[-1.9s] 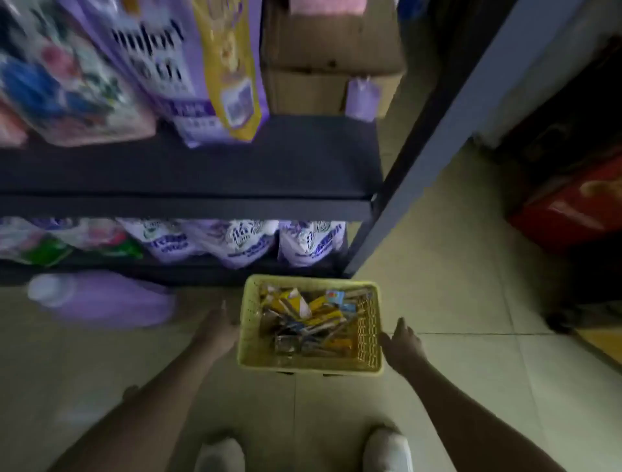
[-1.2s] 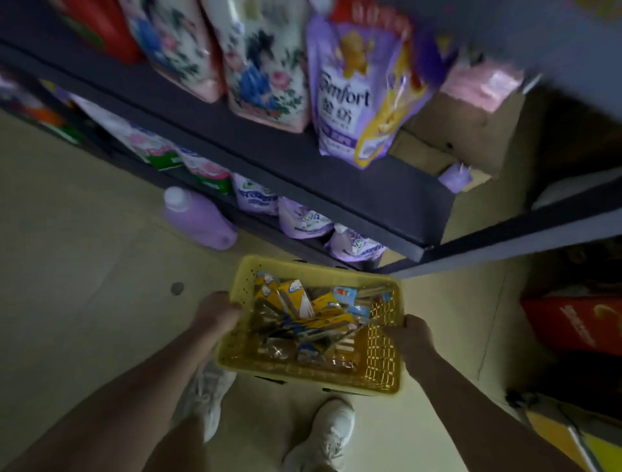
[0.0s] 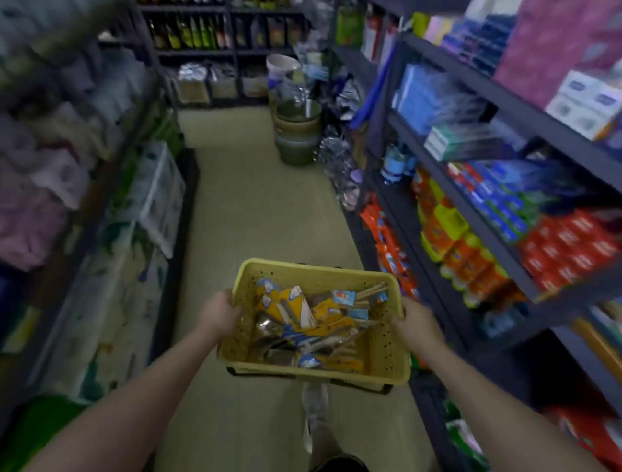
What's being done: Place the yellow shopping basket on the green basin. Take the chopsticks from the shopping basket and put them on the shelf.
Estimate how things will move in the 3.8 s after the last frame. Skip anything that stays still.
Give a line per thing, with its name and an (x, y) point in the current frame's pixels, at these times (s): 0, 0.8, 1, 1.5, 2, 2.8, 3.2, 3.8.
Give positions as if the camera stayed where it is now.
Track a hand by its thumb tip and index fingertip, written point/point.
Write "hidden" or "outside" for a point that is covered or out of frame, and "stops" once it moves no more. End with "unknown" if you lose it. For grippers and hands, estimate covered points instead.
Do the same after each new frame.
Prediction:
yellow shopping basket: (316, 324) (231, 119) (234, 101) (238, 66) (258, 64) (298, 96) (302, 99) (301, 102)
left hand: (241, 305)/(242, 304) (192, 113)/(193, 116) (200, 92)/(200, 97) (213, 60)/(213, 64) (244, 52)/(243, 55) (297, 84)/(295, 85) (305, 86)/(304, 85) (306, 88)/(306, 89)
right hand: (384, 310)/(386, 317) (267, 108)/(271, 113) (269, 95)/(270, 99) (264, 60)/(265, 66) (277, 68)/(276, 73) (300, 106)/(301, 104) (300, 103)/(304, 106) (301, 111)/(308, 114)

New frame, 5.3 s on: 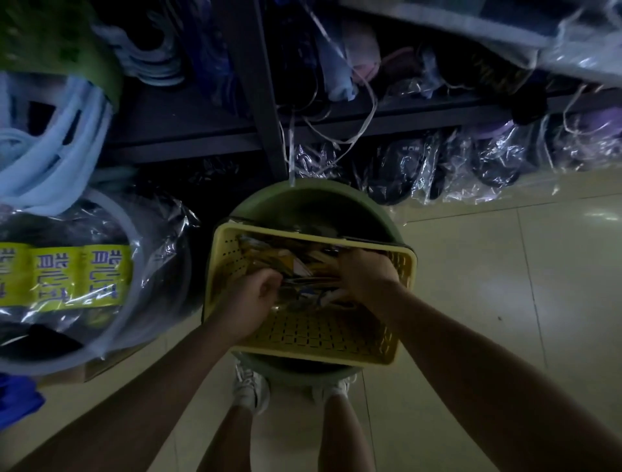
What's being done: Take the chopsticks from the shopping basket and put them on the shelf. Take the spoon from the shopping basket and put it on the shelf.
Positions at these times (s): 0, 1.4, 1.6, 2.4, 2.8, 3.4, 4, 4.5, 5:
bunch of small yellow spoon packs: hidden (289, 278) (304, 270) hidden hidden hidden hidden hidden hidden
left hand: (279, 285)/(286, 275) (233, 312)/(227, 315) (232, 307)/(229, 307) unknown
right hand: (347, 268)/(342, 258) (311, 290)/(309, 274) (318, 306)/(319, 271) unknown

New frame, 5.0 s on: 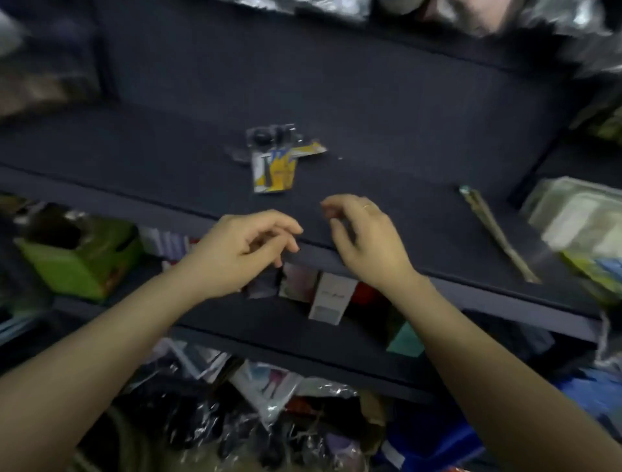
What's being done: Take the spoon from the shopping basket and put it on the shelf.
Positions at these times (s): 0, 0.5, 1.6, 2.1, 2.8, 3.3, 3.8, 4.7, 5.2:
bunch of large yellow spoon packs: hidden hidden (49, 456) outside outside outside (69, 295) (259, 154) (311, 138)
spoon in clear sleeve with blue tag: hidden hidden hidden hidden hidden outside (123, 296) (226, 195) (285, 137)
left hand: (291, 237)/(308, 233) outside outside outside outside outside (91, 252)/(87, 261) (268, 124)/(283, 130) (258, 111)/(261, 122)
right hand: (333, 218)/(323, 204) (6, 434)/(13, 438) (59, 457)/(70, 454) (58, 468)/(69, 467) outside outside (191, 275)/(166, 283) (251, 198)/(261, 161) (306, 148)/(305, 132)

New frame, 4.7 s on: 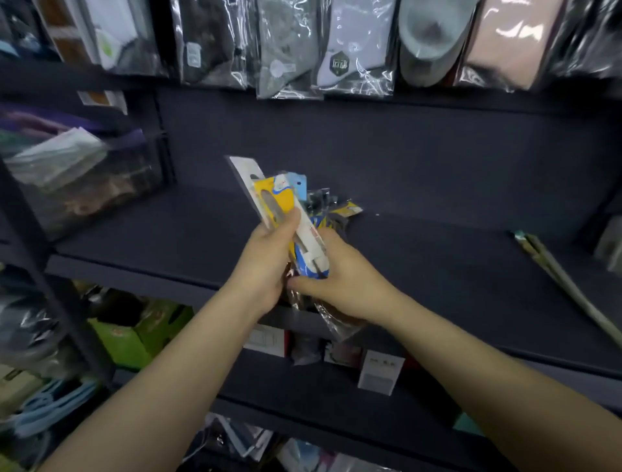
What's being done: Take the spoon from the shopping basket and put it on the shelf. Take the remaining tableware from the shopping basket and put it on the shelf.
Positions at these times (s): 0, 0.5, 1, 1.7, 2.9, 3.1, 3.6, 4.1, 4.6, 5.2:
bunch of large yellow spoon packs: (292, 238) (339, 212) (297, 209) (304, 223) hidden hidden hidden hidden hidden hidden
spoon in clear sleeve with blue tag: (321, 299) (356, 263) stops
left hand: (298, 210)/(313, 213) (289, 195)/(292, 205) (317, 192)/(320, 201) (332, 244)/(319, 216) outside outside outside outside outside outside
right hand: (287, 283)/(294, 243) (336, 223)/(334, 206) (293, 223)/(301, 198) (373, 258)/(382, 229) outside outside outside outside outside outside

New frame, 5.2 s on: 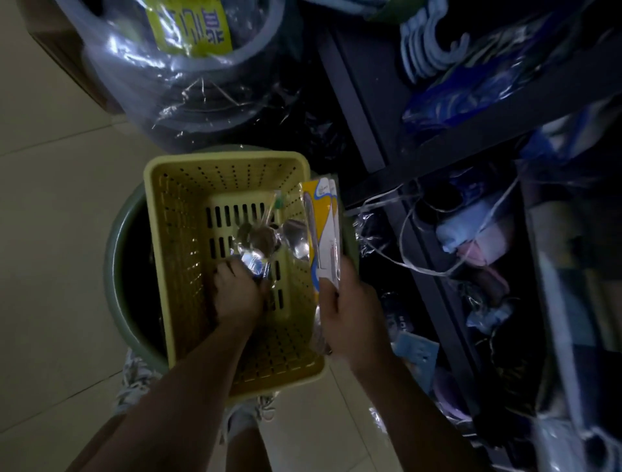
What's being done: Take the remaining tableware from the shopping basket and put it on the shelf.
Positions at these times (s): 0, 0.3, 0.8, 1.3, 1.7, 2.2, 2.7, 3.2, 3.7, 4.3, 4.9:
spoon in clear sleeve with blue tag: (345, 292) (353, 279) (359, 291) outside hidden hidden hidden hidden hidden hidden hidden
yellow carded spoon pack: (324, 253) (341, 252) (348, 264) hidden hidden hidden hidden hidden hidden hidden hidden
short chopstick pack: (266, 229) (263, 227) (252, 235) hidden hidden hidden hidden hidden hidden hidden hidden
white-backed spoon packs: (251, 261) (252, 263) (236, 276) hidden hidden hidden hidden hidden hidden hidden hidden
left hand: (267, 280)/(235, 261) (266, 284)/(230, 265) (248, 267)/(244, 270) unknown
right hand: (320, 276)/(326, 251) (332, 267)/(338, 251) (341, 278)/(347, 254) unknown

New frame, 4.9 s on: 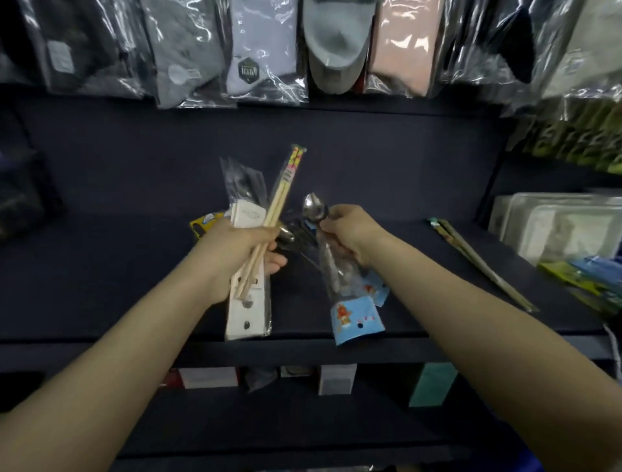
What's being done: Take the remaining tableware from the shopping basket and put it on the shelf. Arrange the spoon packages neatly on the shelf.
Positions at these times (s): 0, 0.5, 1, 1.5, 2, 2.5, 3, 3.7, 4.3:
bunch of large yellow spoon packs: (227, 242) (227, 242) (227, 242) (227, 242) (227, 242) (227, 242) (227, 242) (203, 264) (195, 257)
yellow carded spoon pack: (207, 229) (207, 229) (207, 229) (207, 229) (207, 229) (208, 252) (217, 240) (221, 253) (212, 243)
short chopstick pack: (271, 222) (355, 222) (469, 249) (473, 246) stops
spoon in clear sleeve with blue tag: (340, 268) (336, 247) stops
white-backed spoon packs: (248, 255) (320, 266) (381, 287) (279, 255) (237, 238) (237, 237) (253, 226) (275, 224) (268, 226)
left hand: (281, 231)/(283, 234) (347, 233)/(356, 243) (396, 250)/(412, 254) (268, 210)/(292, 221) (198, 252)/(208, 249) (211, 236)/(209, 239) (208, 225)/(210, 227) (222, 272)/(229, 238) (185, 275)/(211, 240)
right hand: (323, 226)/(320, 230) (346, 216)/(342, 226) (447, 231)/(459, 239) (266, 267)/(268, 229) (212, 235)/(231, 242) (199, 257)/(240, 243) (232, 235)/(242, 237) (254, 226)/(268, 225) (242, 224)/(257, 221)

